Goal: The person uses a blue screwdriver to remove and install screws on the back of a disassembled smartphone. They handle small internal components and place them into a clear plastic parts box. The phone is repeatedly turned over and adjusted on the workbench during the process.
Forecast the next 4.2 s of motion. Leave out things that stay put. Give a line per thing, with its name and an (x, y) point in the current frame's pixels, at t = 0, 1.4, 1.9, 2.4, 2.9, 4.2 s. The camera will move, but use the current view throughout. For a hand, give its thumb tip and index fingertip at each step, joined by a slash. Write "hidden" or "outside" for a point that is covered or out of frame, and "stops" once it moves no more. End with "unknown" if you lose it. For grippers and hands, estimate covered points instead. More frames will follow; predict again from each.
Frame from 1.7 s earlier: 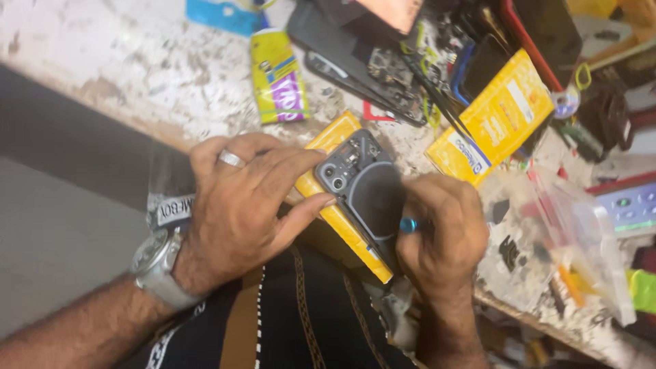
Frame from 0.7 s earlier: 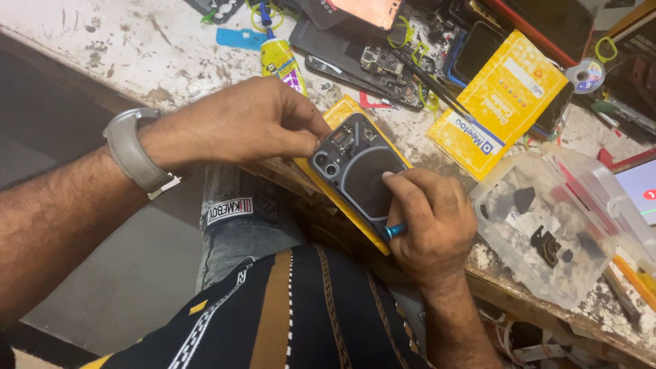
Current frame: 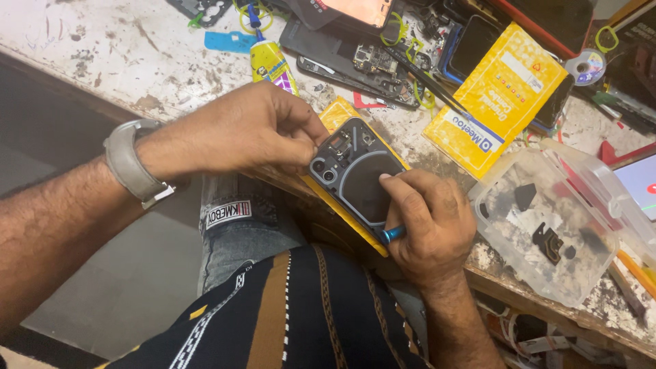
dark smartphone with exposed back: (366, 182) (369, 185) (367, 183) (369, 183) (373, 180) (366, 162)
blue screwdriver: (394, 234) (402, 229) (401, 224) (402, 223) (404, 221) (437, 214)
left hand: (308, 156)/(321, 152) (307, 155)/(331, 145) (313, 163)/(325, 153) (310, 167)/(318, 151) (317, 145)/(335, 134) (312, 108)/(331, 96)
right hand: (398, 189)/(388, 175) (391, 180)/(399, 174) (394, 174)/(401, 168) (394, 173)/(402, 166) (396, 174)/(403, 166) (429, 174)/(439, 162)

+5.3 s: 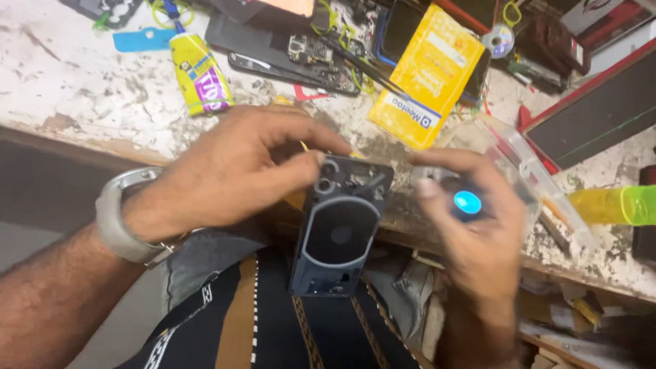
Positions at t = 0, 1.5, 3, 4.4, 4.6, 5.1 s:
dark smartphone with exposed back: (340, 228) (341, 254) (326, 257) (312, 264) stops
blue screwdriver: (464, 205) (424, 206) (405, 199) (375, 250) (388, 223) (397, 201)
left hand: (315, 166)/(341, 152) (328, 181)/(343, 178) (322, 189)/(337, 185) (318, 179)/(326, 182) (316, 178)/(328, 179) (320, 180)/(338, 190)
right hand: (421, 189)/(425, 167) (383, 205)/(381, 176) (363, 211)/(368, 194) (367, 222)/(350, 199) (371, 216)/(357, 202) (372, 212)/(360, 200)

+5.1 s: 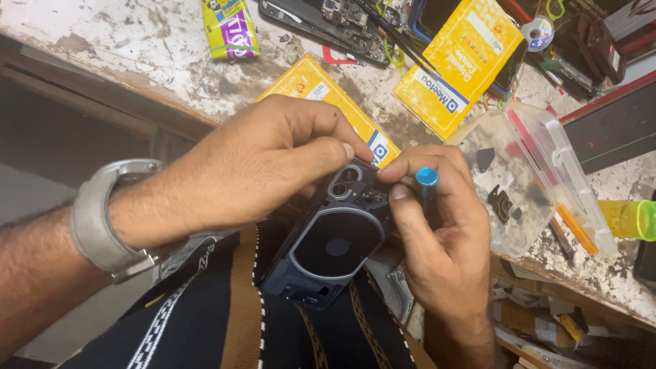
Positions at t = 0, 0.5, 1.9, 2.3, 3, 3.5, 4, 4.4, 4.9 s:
dark smartphone with exposed back: (332, 240) (332, 244) (343, 238) (337, 235) (341, 236) (340, 238) (336, 241) (340, 232) (349, 218)
blue screwdriver: (426, 182) (414, 218) (427, 164) (422, 164) (419, 162) (413, 157) (407, 158) (415, 160) (495, 189)
left hand: (350, 151)/(364, 165) (353, 167)/(362, 162) (370, 174)/(373, 144) (355, 191)/(354, 155) (369, 187)/(365, 154) (369, 178)/(364, 165) (364, 181)/(363, 168) (357, 183)/(363, 161) (352, 218)/(360, 161)
right hand: (397, 191)/(387, 178) (404, 206)/(392, 181) (386, 179)/(383, 169) (384, 181)/(377, 164) (380, 179)/(383, 167) (382, 182)/(388, 173) (376, 185)/(383, 176) (381, 194)/(383, 170) (468, 180)/(471, 161)

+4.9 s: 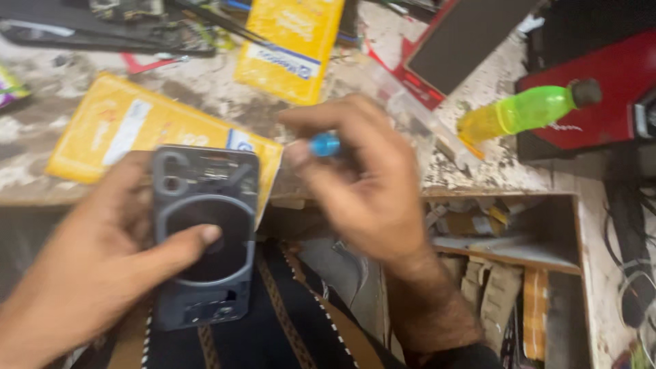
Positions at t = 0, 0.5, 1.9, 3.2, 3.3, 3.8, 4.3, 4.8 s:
dark smartphone with exposed back: (205, 236) (149, 168) (150, 187) (164, 193) (162, 195) (166, 196) (173, 194) (172, 195)
blue screwdriver: (327, 146) (393, 147) (357, 117) (255, 99) (242, 104) (235, 121) (225, 136) (232, 110)
left hand: (204, 237)/(193, 167) (157, 153)/(126, 79) (155, 179)/(142, 85) (170, 187)/(163, 81) (169, 187)/(162, 81) (173, 185)/(165, 82) stops
right hand: (295, 148)/(293, 126) (376, 141)/(377, 129) (356, 123)/(354, 110) (235, 104)/(231, 94) (223, 106)/(215, 94) (210, 108)/(201, 95) (214, 112)/(194, 101) (213, 112)/(205, 96)

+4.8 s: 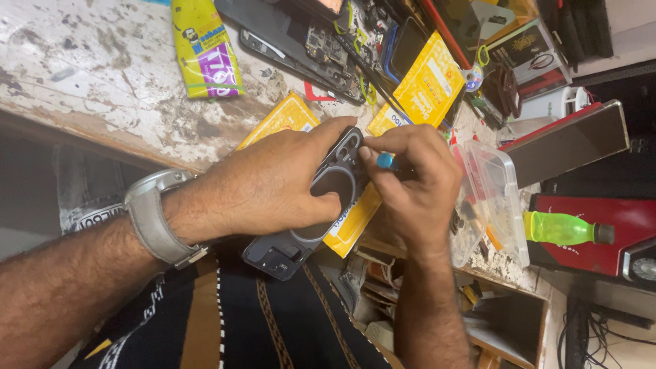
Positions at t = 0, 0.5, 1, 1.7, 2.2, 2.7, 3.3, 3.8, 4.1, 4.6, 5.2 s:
blue screwdriver: (387, 161) (397, 142) (396, 141) (396, 134) (395, 131) (398, 127) (383, 135) (391, 133) (393, 131) (372, 140) (387, 139)
left hand: (331, 203)/(350, 118) (331, 201)/(351, 120) (331, 204)/(354, 122) (331, 203)/(350, 122) (333, 202)/(348, 123) (332, 198)/(353, 133) (333, 198)/(352, 133) (332, 198)/(348, 134) stops
right hand: (368, 154)/(375, 143) (369, 153)/(375, 142) (370, 154)/(375, 141) (369, 151)/(373, 144) (368, 146)/(376, 143) (369, 142)/(373, 137) (369, 145)/(374, 141) (369, 146)/(372, 137) (368, 144)/(374, 137) (369, 147)/(372, 129) (371, 146)/(370, 134)

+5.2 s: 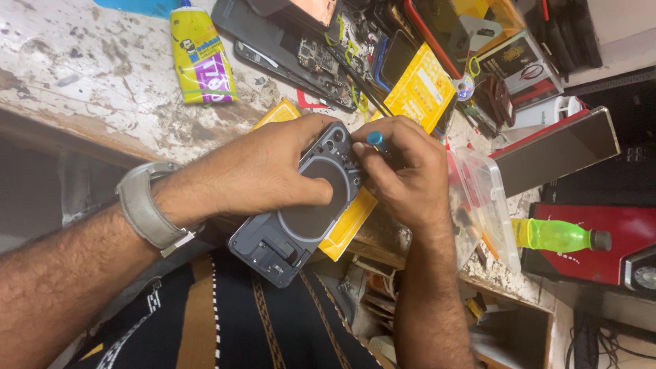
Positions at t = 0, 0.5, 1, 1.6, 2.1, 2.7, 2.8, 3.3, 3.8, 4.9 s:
blue screwdriver: (377, 141) (372, 146) (374, 148) (375, 152) (375, 144) (367, 152) (359, 158) (369, 147) (372, 135) (370, 150)

